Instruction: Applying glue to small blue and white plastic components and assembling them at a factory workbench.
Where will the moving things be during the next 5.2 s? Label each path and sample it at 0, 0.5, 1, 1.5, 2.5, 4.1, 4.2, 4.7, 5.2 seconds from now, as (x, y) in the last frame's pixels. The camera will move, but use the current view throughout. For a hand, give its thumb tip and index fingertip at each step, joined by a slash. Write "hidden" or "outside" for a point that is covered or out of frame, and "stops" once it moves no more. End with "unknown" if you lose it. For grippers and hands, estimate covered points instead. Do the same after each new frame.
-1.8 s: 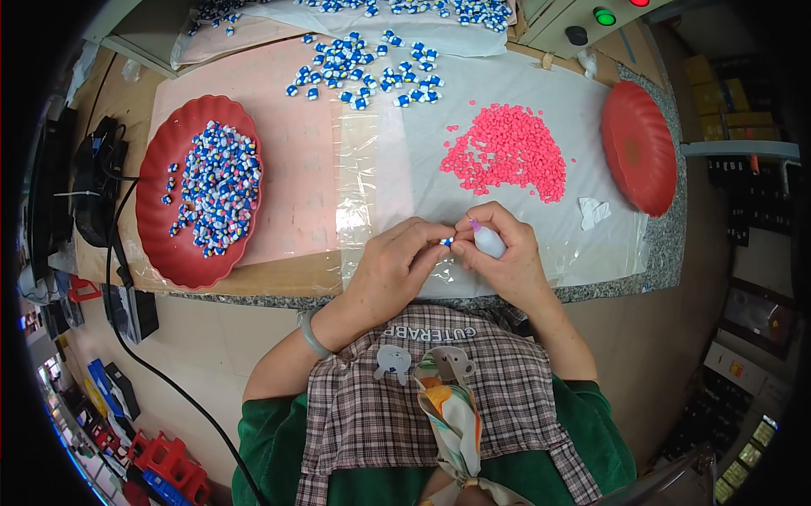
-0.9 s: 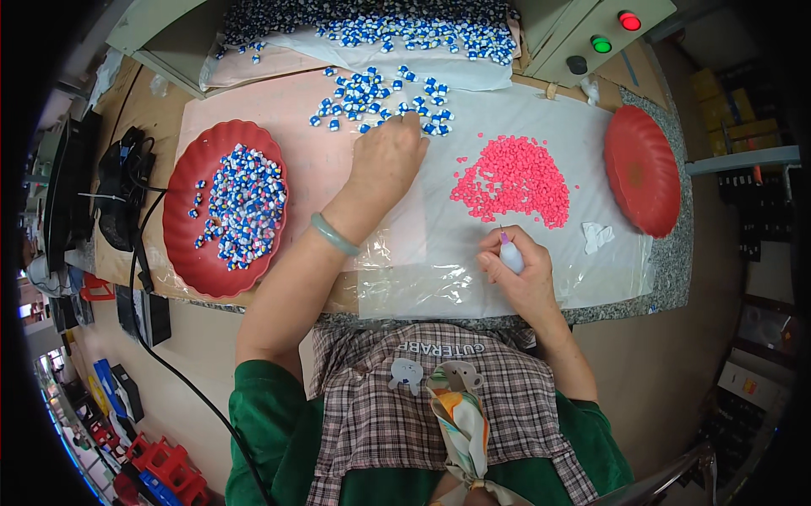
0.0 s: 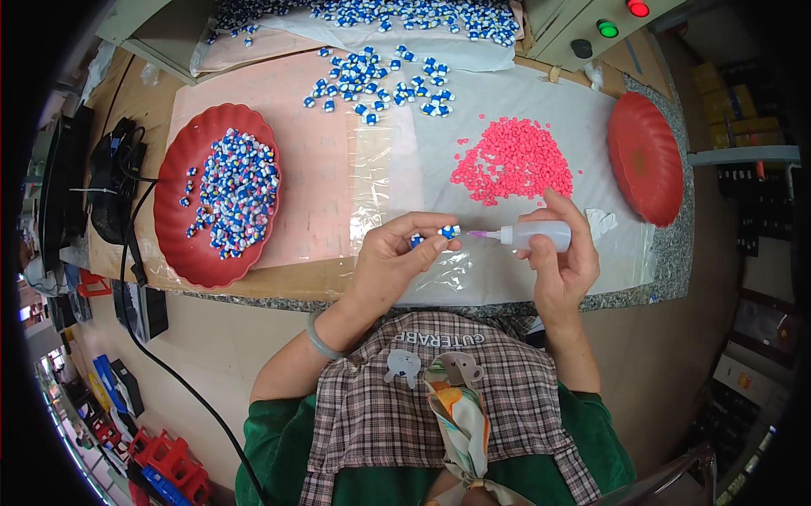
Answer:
small glue bottle with purple nozzle: (535, 235) (525, 247) (536, 239) (525, 215) (507, 242) (514, 233) (516, 233) (528, 225) (540, 244)
handful of blue and white components: (435, 235) (433, 240) (433, 238) (426, 237) (436, 249) hidden hidden (415, 212) (431, 249)
left hand: (444, 240)/(453, 220) (447, 246)/(452, 223) (446, 244)/(451, 222) (435, 244)/(442, 224) (450, 253)/(456, 230) (378, 131)/(368, 129) (377, 135)/(368, 134) (428, 213)/(438, 203) (451, 255)/(456, 235)
right hand: (533, 235)/(549, 190) (513, 251)/(538, 209) (529, 239)/(545, 203) (514, 210)/(520, 197) (475, 246)/(473, 239) (493, 236)/(500, 214) (496, 236)/(504, 212) (516, 226)/(524, 201) (545, 241)/(557, 195)

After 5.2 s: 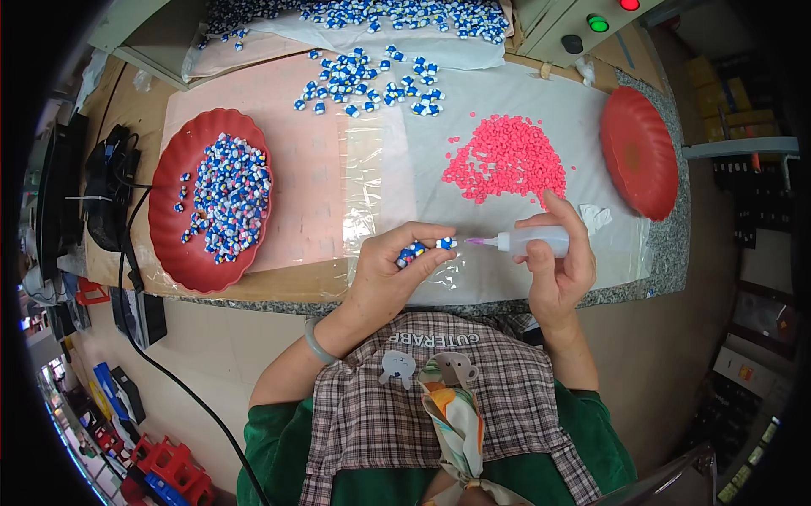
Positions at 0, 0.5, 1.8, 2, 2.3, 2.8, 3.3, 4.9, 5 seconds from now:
small glue bottle with purple nozzle: (532, 242) (522, 248) (497, 209) (503, 214) (504, 215) (510, 222) (480, 242) (508, 230) (509, 231)
handful of blue and white components: (423, 249) (422, 248) (414, 245) (413, 246) (395, 238) (391, 239) (419, 254) (397, 186) (397, 191)
left hand: (443, 255)/(448, 234) (443, 254)/(446, 235) (431, 246)/(437, 228) (427, 246)/(435, 231) (413, 240)/(420, 222) (406, 238)/(414, 219) (437, 252)/(445, 235) (413, 176)/(425, 182) (412, 181)/(425, 187)
right hand: (537, 238)/(548, 191) (517, 249)/(536, 200) (487, 208)/(493, 198) (490, 214)/(497, 203) (495, 216)/(494, 201) (490, 226)/(493, 217) (454, 250)/(464, 236) (507, 227)/(508, 210) (508, 227)/(509, 209)

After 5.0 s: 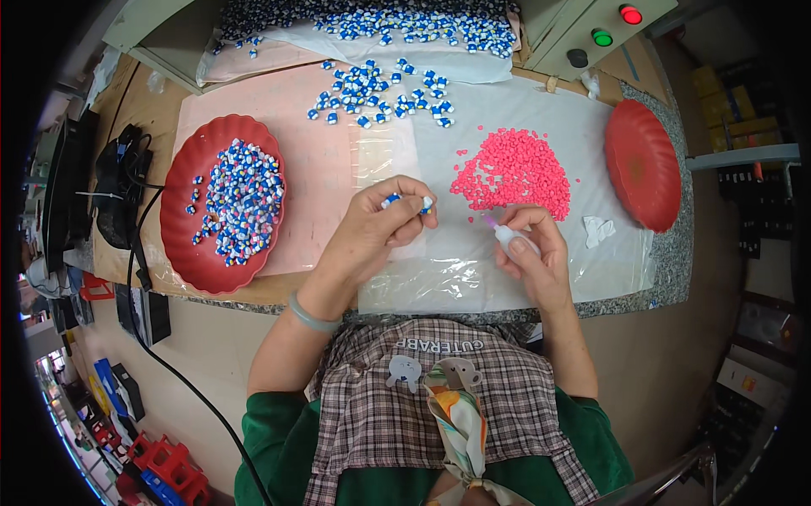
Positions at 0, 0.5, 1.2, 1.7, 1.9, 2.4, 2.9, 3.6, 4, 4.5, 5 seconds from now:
small glue bottle with purple nozzle: (513, 242) (529, 230) (521, 255) (518, 253) (538, 222) (490, 224) (487, 225) (482, 246) (474, 247) (482, 240) (493, 229)
handful of blue and white components: (405, 201) (414, 244) (422, 253) (421, 252) (412, 249) (394, 250) (374, 242) (414, 257) (421, 265) (423, 264) (327, 223)
left hand: (420, 192)/(433, 198) (431, 238)/(443, 231) (443, 258)/(446, 243) (442, 256)/(447, 239) (434, 252)/(437, 235) (416, 250)/(418, 233) (392, 242)/(396, 224) (431, 257)/(434, 239) (436, 264)/(441, 247) (438, 264)/(444, 248) (334, 219)/(341, 206)
right hand: (512, 238)/(514, 220) (531, 225)/(535, 197) (522, 253)/(533, 212) (513, 251)/(529, 214) (529, 226)/(541, 200) (487, 230)/(480, 212) (487, 232)/(484, 211) (453, 256)/(461, 245) (449, 257)/(458, 242) (448, 259)/(459, 231) (465, 239)/(469, 228)

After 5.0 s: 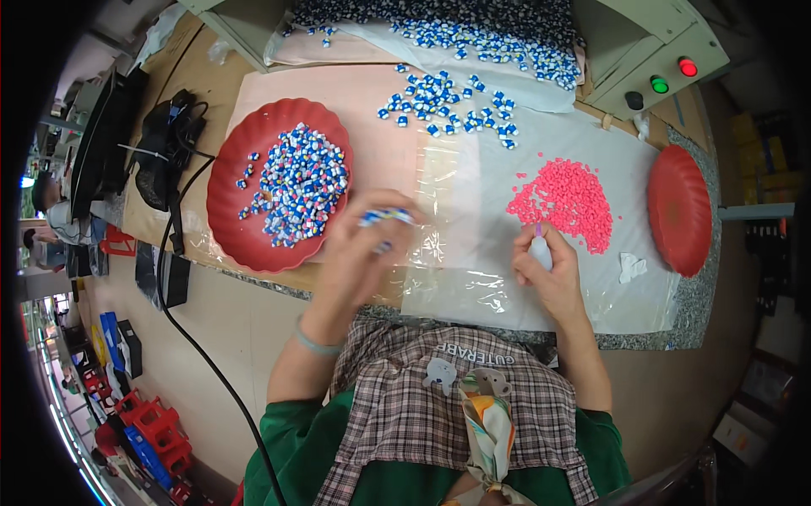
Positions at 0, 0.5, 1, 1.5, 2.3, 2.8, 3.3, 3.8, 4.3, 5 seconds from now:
small glue bottle with purple nozzle: (541, 250) (545, 262) (560, 256) (557, 263) (548, 254) (557, 150) (481, 77) (521, 114) (585, 258) (572, 283)
pile of blue and white components: (444, 38) (444, 38) (438, 16) (450, 2) (449, 93) (446, 141) (440, 146) (452, 153) (431, 148) (431, 148)
left hand: (391, 218)/(401, 206) (416, 154)/(418, 125) (454, 26)/(443, 2) (483, 10)/outside (471, 106)/(467, 104) (407, 26)/(397, 16) (445, 62)/(442, 58) (429, 145)/(437, 125) (492, 205)/(504, 199) (490, 244)/(500, 233)
right hand: (513, 256)/(519, 246) (521, 264)/(526, 260) (540, 256)/(542, 246) (536, 258)/(542, 248) (530, 253)/(537, 240) (528, 145)/(528, 135) (475, 85)/(478, 66) (498, 128)/(488, 106) (561, 250)/(562, 237) (560, 286)/(575, 263)

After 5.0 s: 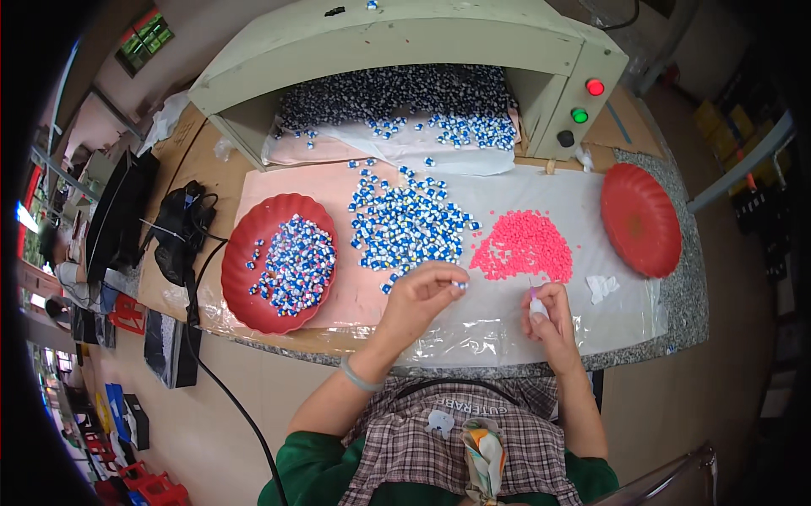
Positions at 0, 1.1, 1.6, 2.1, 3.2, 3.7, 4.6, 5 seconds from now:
small glue bottle with purple nozzle: (539, 310) (536, 326) (529, 328) (527, 328) (515, 275) (545, 263) (519, 325) (514, 325)
small blue and white component: (460, 285) (479, 320) (479, 321) (480, 321) (485, 320) (490, 311) (480, 320) (485, 330)
left hand: (458, 289)/(464, 279) (473, 329)/(476, 314) (473, 330)/(476, 316) (474, 330)/(476, 315) (481, 327)/(482, 315) (489, 318)/(488, 308) (478, 329)/(481, 316) (478, 335)/(484, 323)
right hand: (528, 314)/(537, 292) (535, 328)/(549, 293) (525, 330)/(542, 296) (516, 332)/(537, 299) (513, 275)/(513, 267) (524, 268)/(526, 266) (494, 330)/(500, 317) (494, 330)/(503, 315)

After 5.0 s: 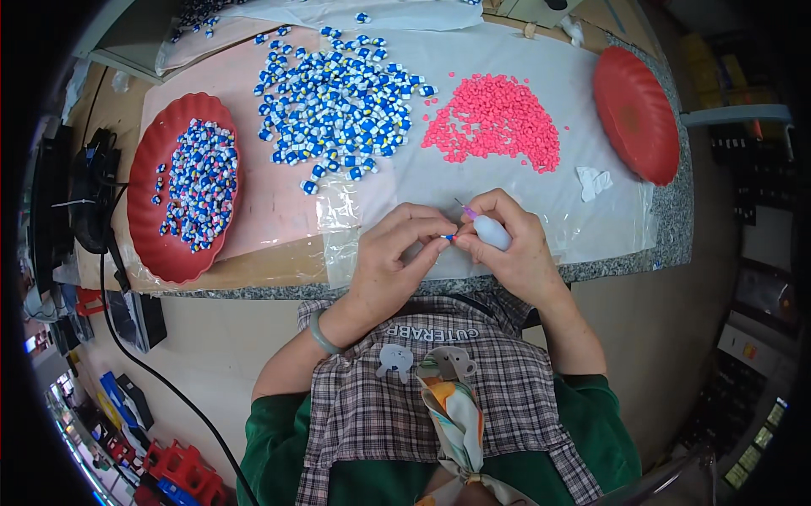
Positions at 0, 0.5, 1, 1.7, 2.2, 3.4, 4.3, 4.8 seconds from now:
small glue bottle with purple nozzle: (489, 230) (486, 225) (503, 217) (502, 216) (532, 207) (535, 216) (483, 167) (501, 183)
small blue and white component: (450, 238) (447, 233) (414, 225) (362, 212) (396, 226) (403, 239) (388, 237) (388, 235)
small blue and white component: hidden (359, 172) (359, 172) (383, 189) (432, 212) (438, 220) (423, 217) (423, 217)
left hand: (441, 244)/(449, 229) (442, 242)/(446, 226) (354, 185)/(353, 170) (374, 193)/(389, 171) (427, 224)/(433, 203) (436, 234)/(435, 213) (418, 230)/(417, 211) (418, 228)/(419, 208)
right hand: (462, 236)/(473, 216) (456, 232)/(468, 204) (473, 221)/(475, 205) (487, 217)/(490, 196) (527, 206)/(534, 174) (522, 221)/(539, 181) (473, 168)/(474, 154) (469, 186)/(471, 180)

